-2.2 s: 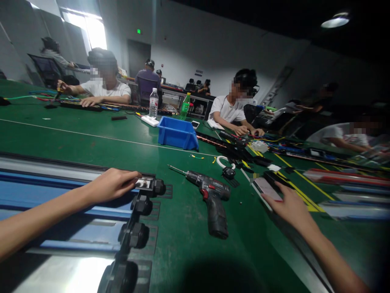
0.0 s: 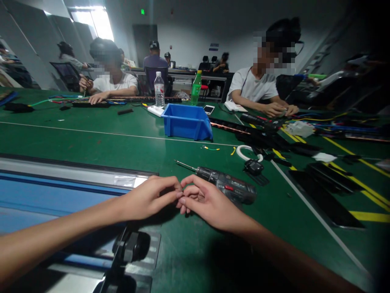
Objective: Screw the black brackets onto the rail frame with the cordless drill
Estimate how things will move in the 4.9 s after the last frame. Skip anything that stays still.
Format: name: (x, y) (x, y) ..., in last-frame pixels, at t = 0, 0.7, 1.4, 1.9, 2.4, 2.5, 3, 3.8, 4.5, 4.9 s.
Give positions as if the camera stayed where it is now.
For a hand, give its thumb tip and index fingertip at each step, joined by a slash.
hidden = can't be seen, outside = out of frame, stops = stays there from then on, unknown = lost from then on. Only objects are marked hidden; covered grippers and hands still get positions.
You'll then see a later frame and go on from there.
black and red cordless drill: (230, 187) (230, 195) (234, 197) (271, 172) (248, 212) (244, 201) (229, 179) (252, 203) (233, 187) (232, 189)
small silver screw: hidden hidden hidden hidden hidden hidden (156, 156) (179, 171) (167, 168) (166, 173)
left hand: (182, 195)/(179, 201) (164, 158)/(161, 165) (158, 161)/(158, 161) (155, 158)/(156, 157) (151, 157)/(154, 156) (151, 157)/(153, 157) (150, 166)/(153, 169) (181, 157)/(187, 157) (155, 194)/(148, 186) (155, 193)/(148, 186)
right hand: (178, 200)/(181, 191) (226, 194)/(243, 209) (230, 204)/(251, 222) (279, 190)/(273, 195) (256, 224)/(234, 228) (259, 213)/(233, 222) (245, 178)/(222, 191) (257, 200)/(245, 217) (234, 180)/(226, 194) (232, 183)/(224, 203)

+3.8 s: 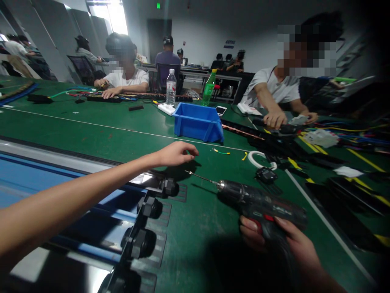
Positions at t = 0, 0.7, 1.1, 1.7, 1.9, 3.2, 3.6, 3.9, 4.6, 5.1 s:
black and red cordless drill: (265, 214) (240, 192) (238, 195) (237, 196) (237, 196) (238, 195) (237, 195) (235, 196) stops
small silver screw: (188, 173) (176, 168) (174, 173) (171, 177) (171, 177) (169, 177) hidden hidden hidden hidden
left hand: (191, 159)/(198, 159) (164, 194)/(158, 185) (164, 193)/(157, 185) (163, 193)/(158, 187) (163, 193)/(158, 187) (164, 193)/(157, 200) stops
right hand: (272, 213)/(258, 229) (247, 188)/(237, 202) (244, 191)/(235, 211) (243, 193)/(233, 213) (244, 193)/(234, 213) (235, 203)/(235, 216) (234, 202)/(233, 216) (234, 203)/(229, 214) (232, 202)/(229, 214) (230, 202)/(232, 217)

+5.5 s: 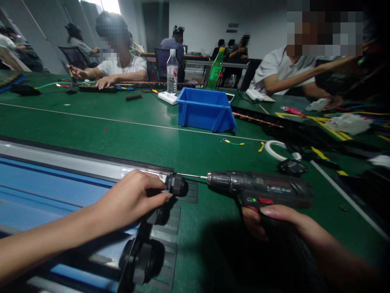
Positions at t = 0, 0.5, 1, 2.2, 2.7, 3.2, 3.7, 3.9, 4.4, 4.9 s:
black and red cordless drill: (263, 199) (263, 200) hidden (262, 200) (262, 200) (262, 200) (261, 200) (261, 200) (268, 199) (303, 198)
left hand: (170, 195)/(165, 204) (170, 195)/(159, 201) (168, 193)/(159, 202) (168, 193)/(159, 205) (169, 193)/(159, 206) (169, 193)/(160, 206) (169, 193)/(161, 205) (169, 193)/(161, 205) (169, 194)/(161, 203) (167, 188)/(156, 193)

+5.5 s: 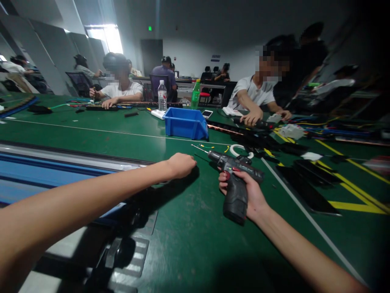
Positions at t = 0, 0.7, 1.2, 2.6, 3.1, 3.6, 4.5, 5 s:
black and red cordless drill: (236, 177) (234, 175) (234, 177) (225, 177) (224, 179) (225, 179) hidden hidden
left hand: (191, 169)/(190, 168) (179, 171)/(186, 168) (185, 171)/(185, 172) (167, 155)/(168, 156) (169, 157)/(170, 157) (169, 160)/(171, 159) (159, 148)/(161, 147) (160, 151)/(163, 150)
right hand: (233, 173)/(225, 168) (229, 172)/(224, 171) (228, 173)/(224, 172) (228, 178)/(217, 179) (227, 180)/(217, 182) (227, 181)/(221, 192) unknown

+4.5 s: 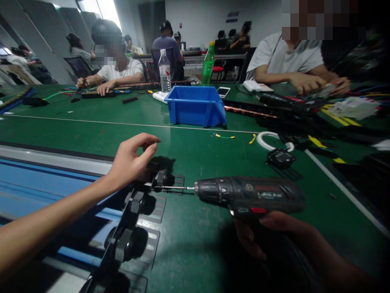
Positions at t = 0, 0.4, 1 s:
left hand: (157, 146)/(160, 144) (158, 150)/(163, 147) (159, 152)/(166, 150)

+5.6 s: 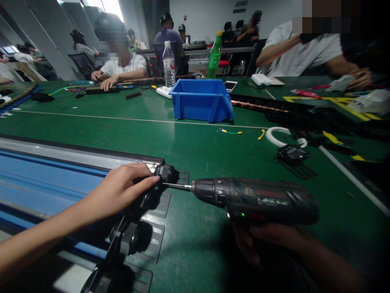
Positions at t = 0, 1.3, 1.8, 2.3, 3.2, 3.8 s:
black and red cordless drill: (257, 212) (267, 193) (256, 187) (245, 181) stops
left hand: (159, 179)/(147, 191) (151, 172)/(141, 185) (131, 161)/(119, 169) (125, 163)/(120, 170) (120, 160)/(112, 171) (119, 157)/(110, 171)
right hand: (254, 231)/(247, 244) (261, 190)/(242, 181) unknown

